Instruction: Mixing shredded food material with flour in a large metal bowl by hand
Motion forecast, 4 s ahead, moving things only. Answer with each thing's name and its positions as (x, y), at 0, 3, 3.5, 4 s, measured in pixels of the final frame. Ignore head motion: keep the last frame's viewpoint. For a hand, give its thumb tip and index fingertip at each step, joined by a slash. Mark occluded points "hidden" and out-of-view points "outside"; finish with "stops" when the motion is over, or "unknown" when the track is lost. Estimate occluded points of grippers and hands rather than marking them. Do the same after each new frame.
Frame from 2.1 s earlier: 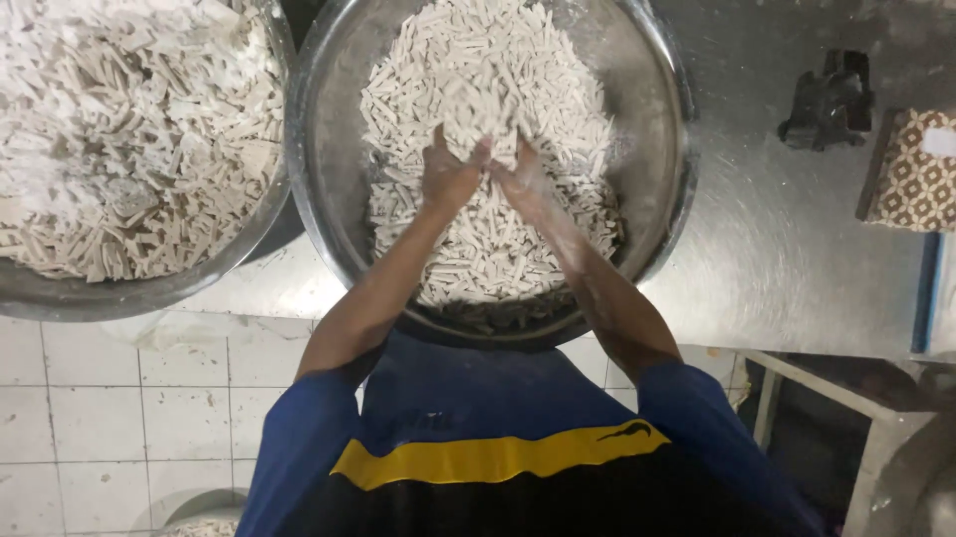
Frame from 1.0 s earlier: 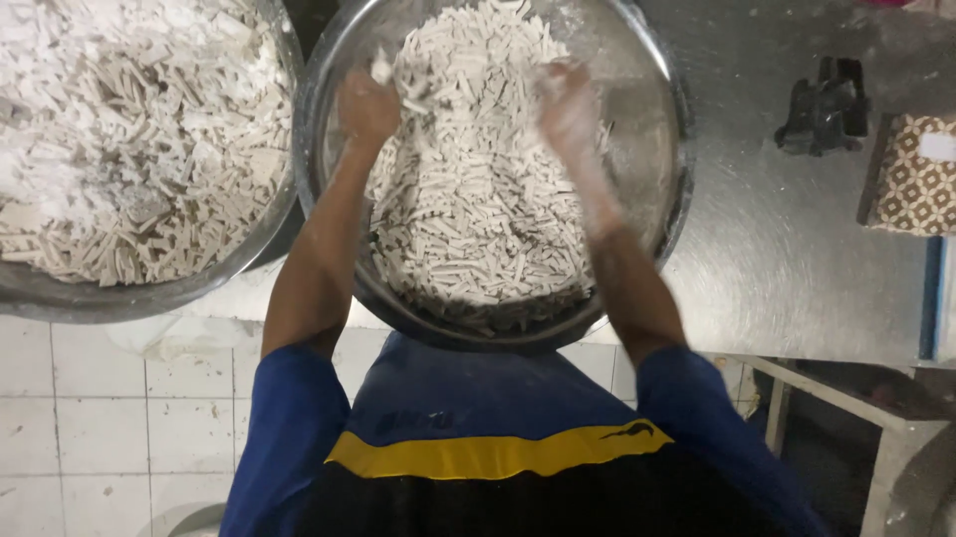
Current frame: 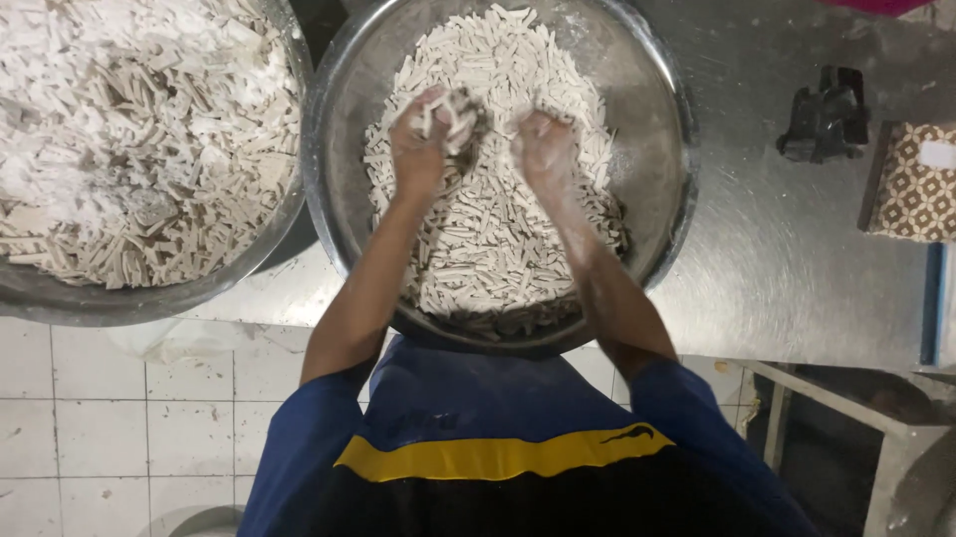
left hand: (445, 117)/(426, 102) (507, 218)/(450, 183) (486, 60)/(471, 52) (420, 75)/(436, 32)
right hand: (525, 118)/(512, 129) (524, 232)/(515, 192) (550, 69)/(593, 19) (548, 83)/(535, 66)

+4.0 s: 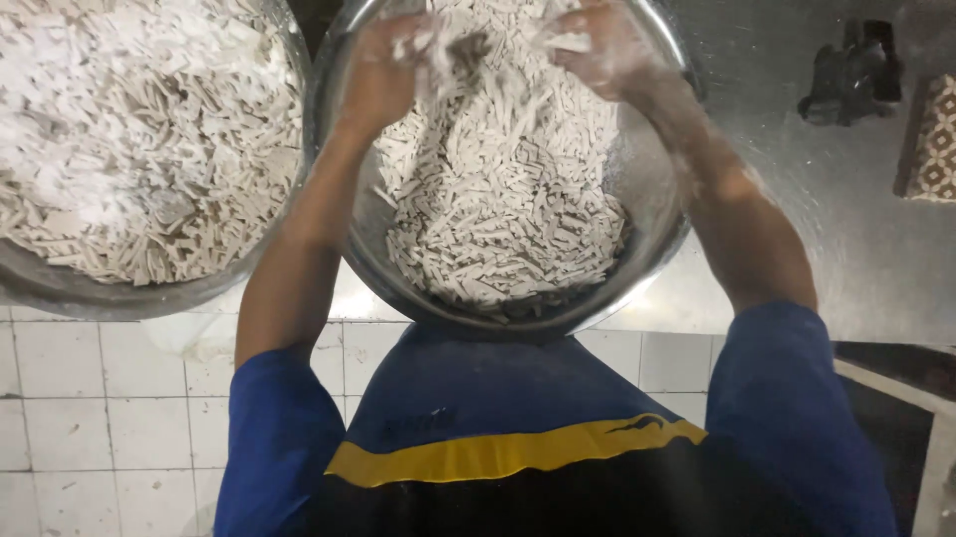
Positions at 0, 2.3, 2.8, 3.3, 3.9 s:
pile of flour-coated food strips: (499, 149) (501, 152) (494, 164) (496, 165) (498, 172)
left hand: (417, 59)/(430, 14) (416, 88)/(373, 50) (445, 186)/(428, 186) (450, 178)/(426, 196) (476, 146)/(429, 117)
right hand: (546, 57)/(533, 40) (563, 33)/outside (507, 194)/(538, 181) (581, 186)/(567, 173) (590, 178)/(566, 154)

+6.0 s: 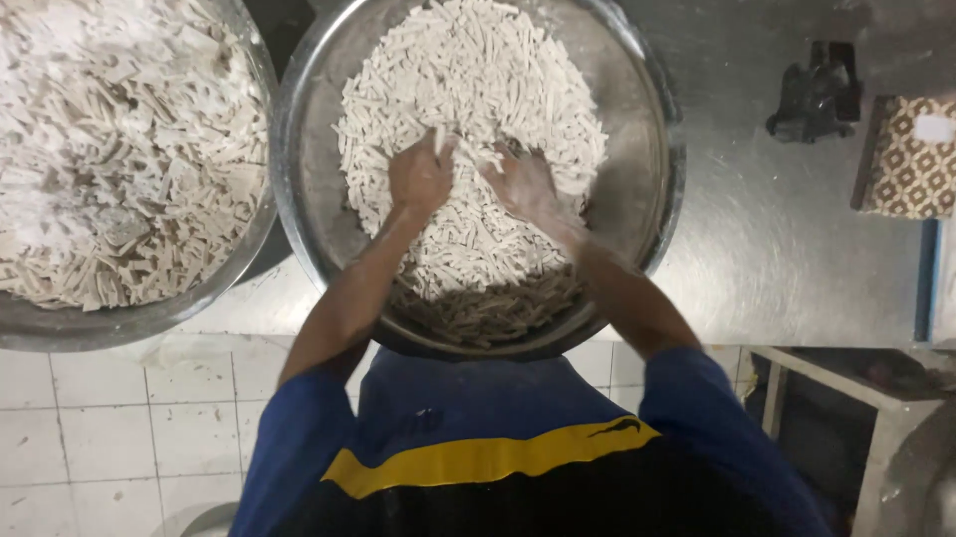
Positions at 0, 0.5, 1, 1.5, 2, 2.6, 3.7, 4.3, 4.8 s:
left hand: (457, 146)/(433, 132) (426, 195)/(399, 210) (427, 157)/(425, 151) (472, 67)/(425, 57) (419, 61)/(398, 81) (373, 91)/(365, 104) (393, 56)/(380, 49) (388, 89)/(389, 58) (451, 190)/(431, 207)
right hand: (479, 158)/(488, 138) (575, 162)/(555, 170) (587, 115)/(553, 97) (567, 45)/(553, 62) (542, 76)/(557, 30) (441, 141)/(445, 138) (527, 81)/(522, 54) (539, 121)/(532, 117) (551, 180)/(530, 185)

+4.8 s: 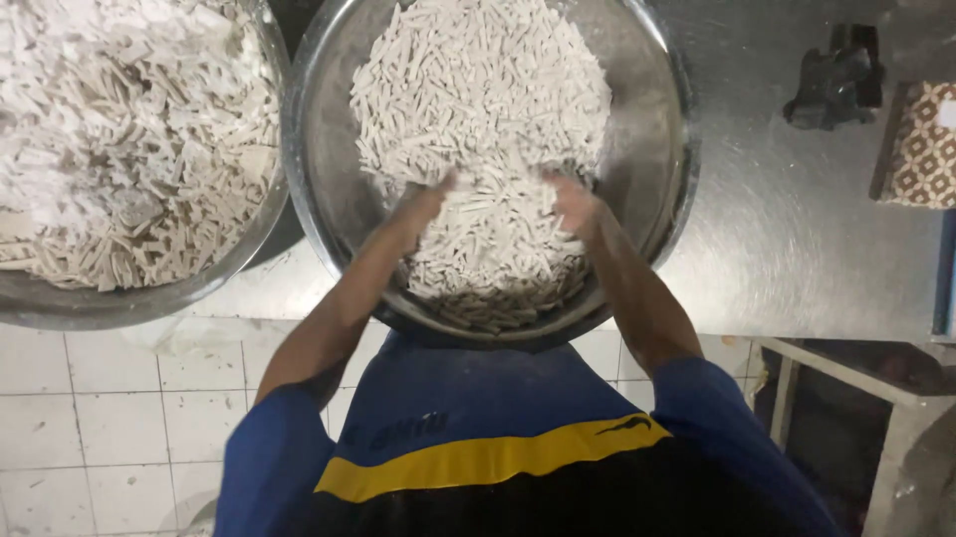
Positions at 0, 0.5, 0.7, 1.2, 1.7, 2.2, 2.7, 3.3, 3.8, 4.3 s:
left hand: (459, 175)/(437, 194) (484, 116)/(418, 114) (511, 86)/(443, 59) (467, 90)/(462, 89) (378, 73)/(349, 59) (450, 110)/(419, 71) (408, 141)/(396, 176) (463, 173)/(454, 183) (479, 123)/(426, 80) (456, 25)/(432, 17)
right hand: (561, 167)/(539, 172) (564, 133)/(589, 120) (529, 79)/(559, 70) (540, 62)/(531, 74) (565, 78)/(545, 67) (559, 79)/(557, 54) (582, 74)/(593, 100) (543, 158)/(545, 170) (543, 118)/(555, 86) (545, 54)/(554, 45)

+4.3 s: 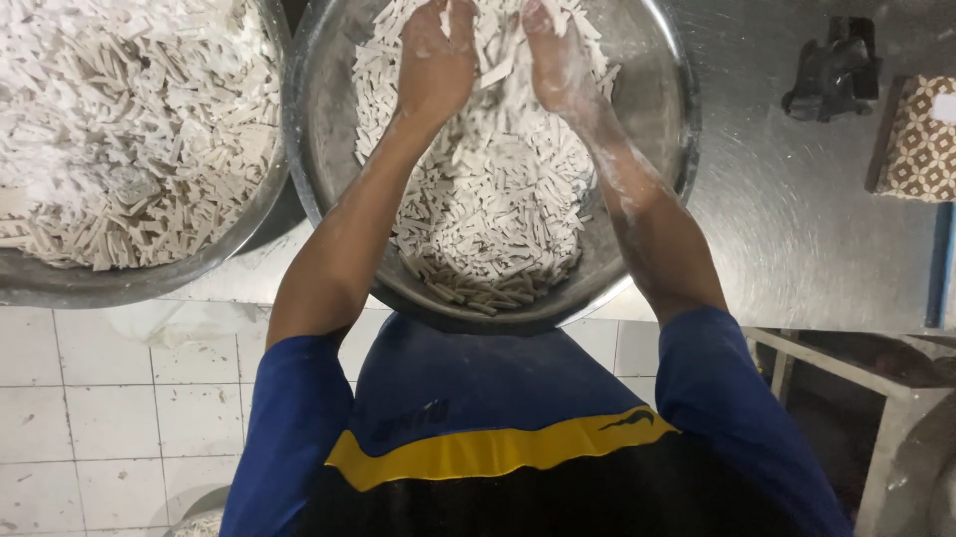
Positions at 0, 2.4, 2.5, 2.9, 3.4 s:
left hand: (460, 1)/outside (419, 108)/(377, 64) (427, 91)/(395, 45) (399, 149)/(389, 111) (423, 172)/(404, 144)
right hand: (546, 41)/(555, 33) (567, 73)/(579, 54) (508, 61)/(539, 34) (482, 179)/(504, 154) (526, 167)/(540, 133)

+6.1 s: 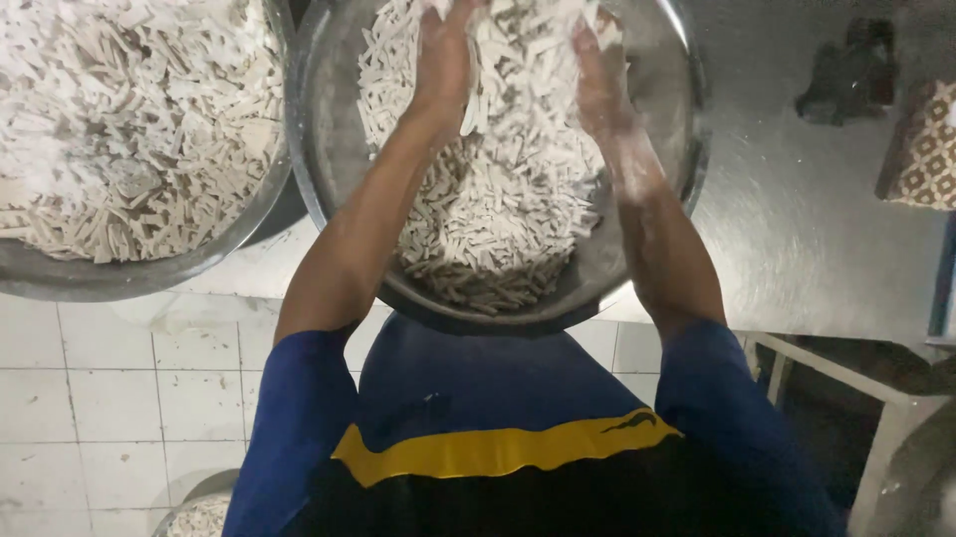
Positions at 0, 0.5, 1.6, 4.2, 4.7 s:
left hand: (465, 7)/(435, 8) (459, 38)/outside (435, 139)/(413, 83) (469, 138)/(470, 120) (478, 45)/(459, 22)
right hand: (583, 51)/(597, 20) (594, 55)/(563, 7) (585, 113)/(586, 107) outside (509, 23)/(510, 39)

